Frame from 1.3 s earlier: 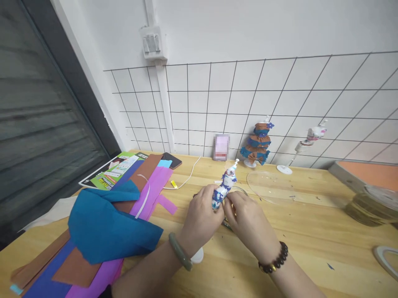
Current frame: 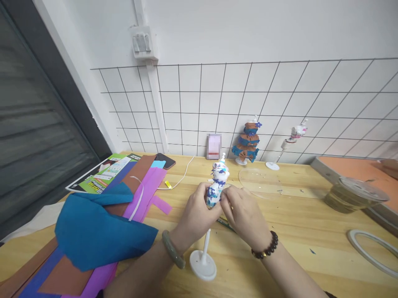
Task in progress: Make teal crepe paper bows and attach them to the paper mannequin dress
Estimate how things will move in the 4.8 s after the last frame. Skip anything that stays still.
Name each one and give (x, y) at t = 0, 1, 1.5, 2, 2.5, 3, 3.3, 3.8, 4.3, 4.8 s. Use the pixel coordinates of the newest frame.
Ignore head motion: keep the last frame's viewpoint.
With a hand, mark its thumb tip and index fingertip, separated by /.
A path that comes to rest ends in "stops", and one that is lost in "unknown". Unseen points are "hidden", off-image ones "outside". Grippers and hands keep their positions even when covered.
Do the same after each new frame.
small white mannequin on a stand with blue paper scraps: (215, 192) (213, 191) (215, 191) (217, 192) (245, 222) (260, 236) (255, 230) (246, 220) (253, 225) (251, 220)
left hand: (222, 201)/(218, 191) (223, 198)/(216, 190) (221, 196)/(219, 187) (225, 201)/(223, 190) (251, 235)/(247, 206) (256, 239)/(263, 233) (255, 239)/(260, 230) (251, 227)/(247, 209) (252, 232)/(248, 206) (253, 240)/(253, 209)
right hand: (223, 196)/(223, 204) (224, 195)/(222, 202) (231, 191)/(227, 201) (249, 190)/(240, 206) (258, 229)/(260, 246) (279, 250)/(277, 272) (279, 244)/(272, 265) (304, 251)/(265, 239) (267, 240)/(264, 251) (259, 227)/(254, 239)

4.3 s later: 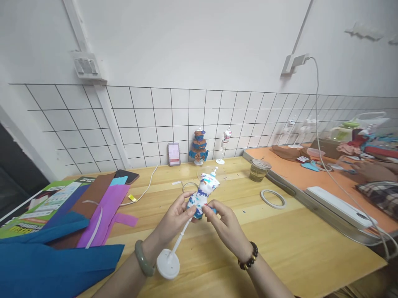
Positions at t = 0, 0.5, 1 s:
left hand: (196, 206)/(196, 191) (199, 212)/(198, 191) (198, 212)/(187, 188)

